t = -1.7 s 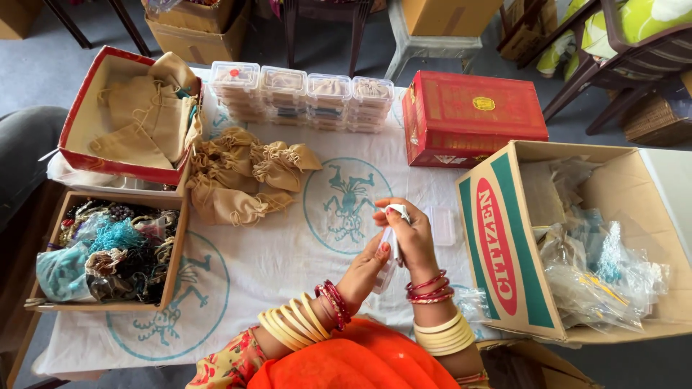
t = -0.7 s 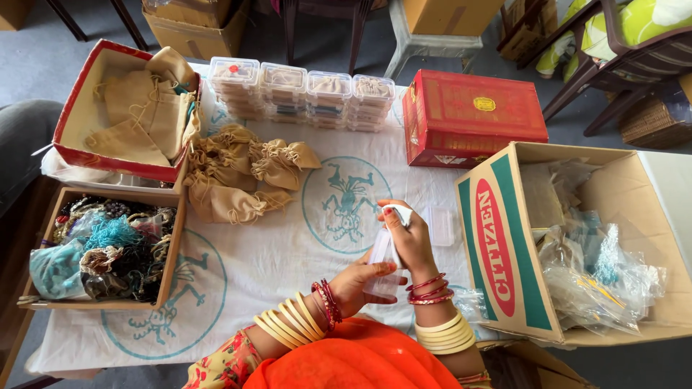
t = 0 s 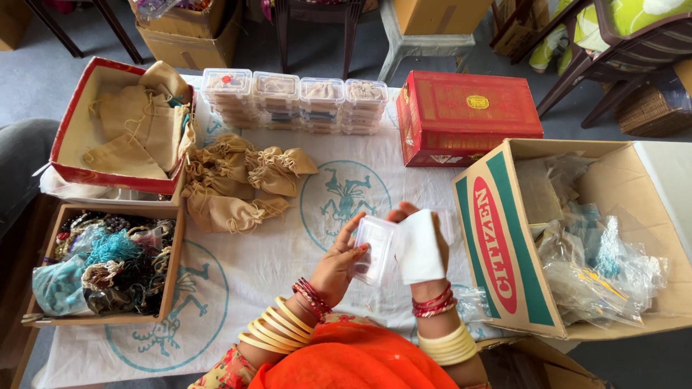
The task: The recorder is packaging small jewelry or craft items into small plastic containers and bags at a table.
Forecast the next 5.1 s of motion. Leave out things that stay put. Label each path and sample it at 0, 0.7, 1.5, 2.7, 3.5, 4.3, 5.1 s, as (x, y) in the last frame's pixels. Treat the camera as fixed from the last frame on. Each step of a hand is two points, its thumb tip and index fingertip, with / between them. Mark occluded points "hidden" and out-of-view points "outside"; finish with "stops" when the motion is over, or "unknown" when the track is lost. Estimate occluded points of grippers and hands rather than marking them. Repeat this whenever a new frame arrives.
clear plastic container: (372, 250) (370, 261) (365, 268) (386, 250) (356, 238) (356, 209) (350, 236)
white wiping cloth: (418, 247) (405, 260) (368, 264) hidden (369, 261) (389, 266) (421, 267)
left hand: (364, 247)/(366, 218) (378, 255)/(371, 224) (343, 231)/(378, 220) (388, 271)/(380, 214) (346, 219)/(357, 204) (332, 212)/(338, 201) (319, 238)/(317, 224)
right hand: (432, 217)/(403, 208) (395, 246)/(398, 228) (375, 267)/(386, 222) (370, 271)/(367, 262) (381, 258)/(379, 244) (388, 265)/(385, 262) (371, 265)/(368, 260)

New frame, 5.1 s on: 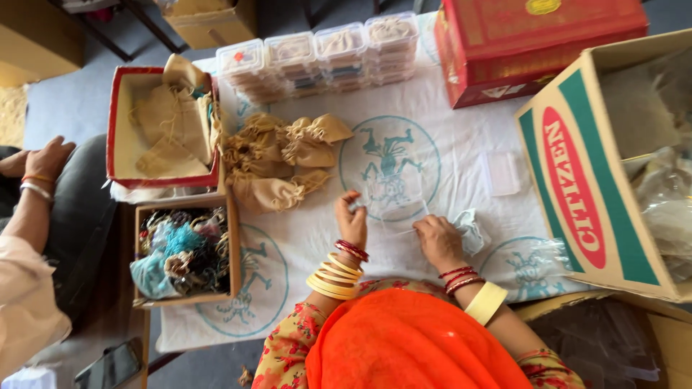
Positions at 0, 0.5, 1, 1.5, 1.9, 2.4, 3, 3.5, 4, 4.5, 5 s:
clear plastic container: (391, 203) (402, 204) (407, 214) (408, 229) (407, 224) (416, 223) (409, 225) stops
beige drawstring pouch: (275, 194) (273, 187) (401, 185) (405, 219) (405, 219) (411, 222) (409, 222) (410, 222) (408, 224) (408, 224) (407, 230)
left hand: (360, 208)/(355, 194) (294, 200)/(294, 178) (387, 194)/(387, 181) (399, 246)/(403, 230) (402, 235)/(392, 211) (401, 226)/(404, 210) (403, 232)/(397, 218) (401, 233)/(400, 211) (395, 228)/(389, 224) (395, 224)/(362, 195) (390, 233)/(394, 217)
right hand: (418, 231)/(413, 226) (416, 239)/(413, 225) (417, 240)/(416, 227) (418, 244)/(420, 227) (414, 237)/(416, 221) (434, 223)/(432, 207) (424, 219)/(426, 213) (427, 223)/(423, 214) (423, 228)/(424, 222) (431, 224)/(425, 211) (437, 219)/(419, 208)

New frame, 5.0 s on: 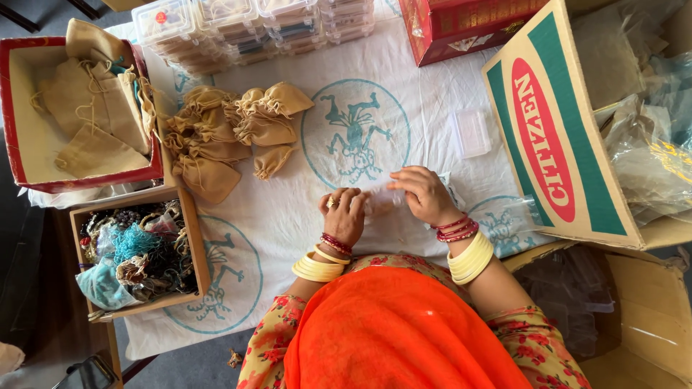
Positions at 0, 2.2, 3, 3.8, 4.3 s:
clear plastic container: (381, 202) (294, 29) outside stops
beige drawstring pouch: (381, 204) (288, 25) outside stops
left hand: (364, 208)/(366, 192) outside outside (337, 185)/(322, 170) (339, 182)/(325, 165)
right hand: (410, 190)/(391, 181) (317, 58)/(316, 4) (267, 47)/(262, 0) (549, 241)/(555, 233) (490, 278)/(534, 280)

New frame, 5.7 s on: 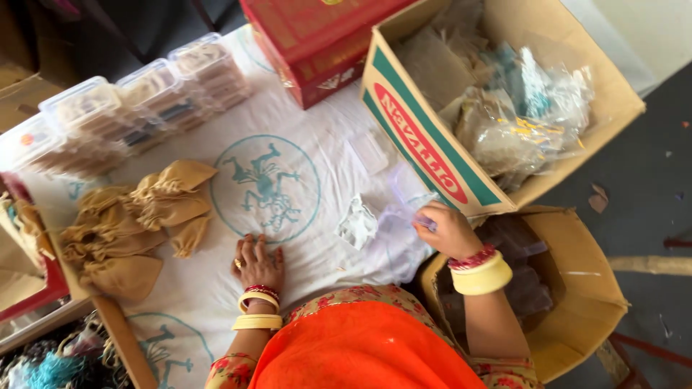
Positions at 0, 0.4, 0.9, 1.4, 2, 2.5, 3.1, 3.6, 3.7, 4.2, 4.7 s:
white wiping cloth: (358, 223) (358, 223) (360, 224) (354, 236) (314, 224) (332, 209) (328, 214) (313, 232) (309, 231) (324, 227) (296, 203)
clear plastic container: (396, 243) (325, 255) (303, 237) (309, 243) (301, 247) (315, 238) (314, 236) (311, 238) (307, 237) (311, 237) (292, 227)
clear plastic container: (411, 194) (398, 179) stops
left hand: (279, 251)/(261, 237) (281, 254)/(265, 241) (287, 261)/(264, 239) (276, 230)/(272, 218) (324, 268)/(287, 241) (324, 259)/(299, 230) (323, 259)/(298, 230) (321, 260)/(301, 228) (321, 260)/(301, 230) (320, 261)/(304, 235) (320, 258)/(322, 248)
right hand: (414, 229)/(417, 223) (356, 239)/(353, 218) (364, 250)/(353, 220) (360, 246)/(354, 231) (309, 241)/(307, 229) (326, 229)/(324, 225) (326, 225)/(330, 223) (322, 253)/(314, 254) (317, 247)/(317, 253) (321, 229)/(324, 224) (293, 216)/(289, 214)

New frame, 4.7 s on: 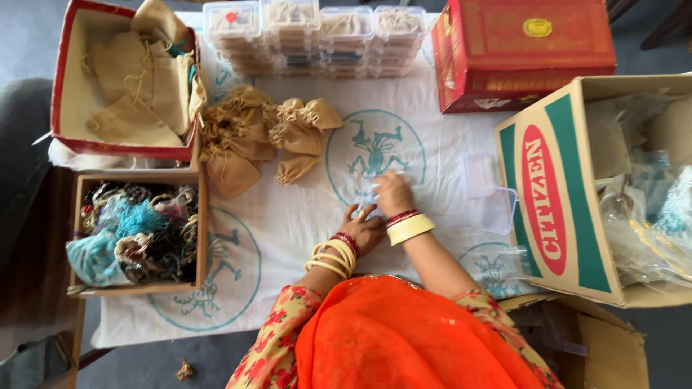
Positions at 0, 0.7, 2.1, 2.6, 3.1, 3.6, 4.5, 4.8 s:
white wiping cloth: (385, 178) (376, 194) (400, 187) (394, 192) (414, 168) (425, 185) (382, 163) (379, 177)
clear plastic container: (370, 197) (375, 206) (393, 207) (381, 204) (380, 192) (392, 197) (365, 181) (373, 176)
left hand: (383, 237)/(387, 229) (385, 240)/(389, 232) (382, 237)/(385, 230) (379, 235)/(384, 228) outside (377, 217)/(379, 208) (355, 189)/(360, 186) (353, 191)/(358, 190)
right hand: (378, 187)/(374, 184) (369, 200)/(368, 192) (398, 193)/(395, 187) (389, 192)/(386, 188) (397, 185)/(390, 185) (432, 185)/(432, 175) (379, 171)/(376, 157) (378, 190)/(373, 179)

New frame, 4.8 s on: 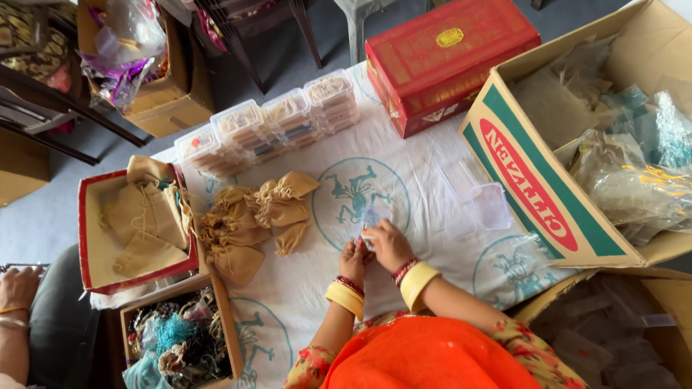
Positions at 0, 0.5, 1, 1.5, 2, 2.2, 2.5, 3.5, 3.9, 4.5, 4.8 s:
white wiping cloth: (370, 225) (366, 225) (372, 219) (377, 207) (409, 225) (415, 239) (414, 224) (388, 226) (398, 240) (396, 229) (378, 256)
clear plastic container: (373, 223) (367, 223) (365, 230) (367, 226) (375, 216) (376, 220) (392, 232) (383, 243) (385, 240) (385, 243) (387, 236)
left hand: (360, 243)/(364, 240) (358, 243)/(362, 240) (352, 239)/(360, 236) (360, 237)/(361, 233) (375, 236)/(367, 214) (385, 238)/(369, 214) (371, 234)/(375, 239) (390, 264)/(367, 239) (390, 265)/(367, 239) (391, 266)/(368, 240) (388, 271)/(367, 241)
right hand: (374, 237)/(365, 229) (371, 236)/(363, 231) (376, 224)/(366, 219) (375, 223)/(370, 212) (413, 214)/(408, 208) (419, 227)/(413, 218) (415, 224)/(412, 214) (394, 227)/(386, 226) (400, 244)/(392, 244) (403, 234)/(394, 234) (387, 249)/(379, 249)

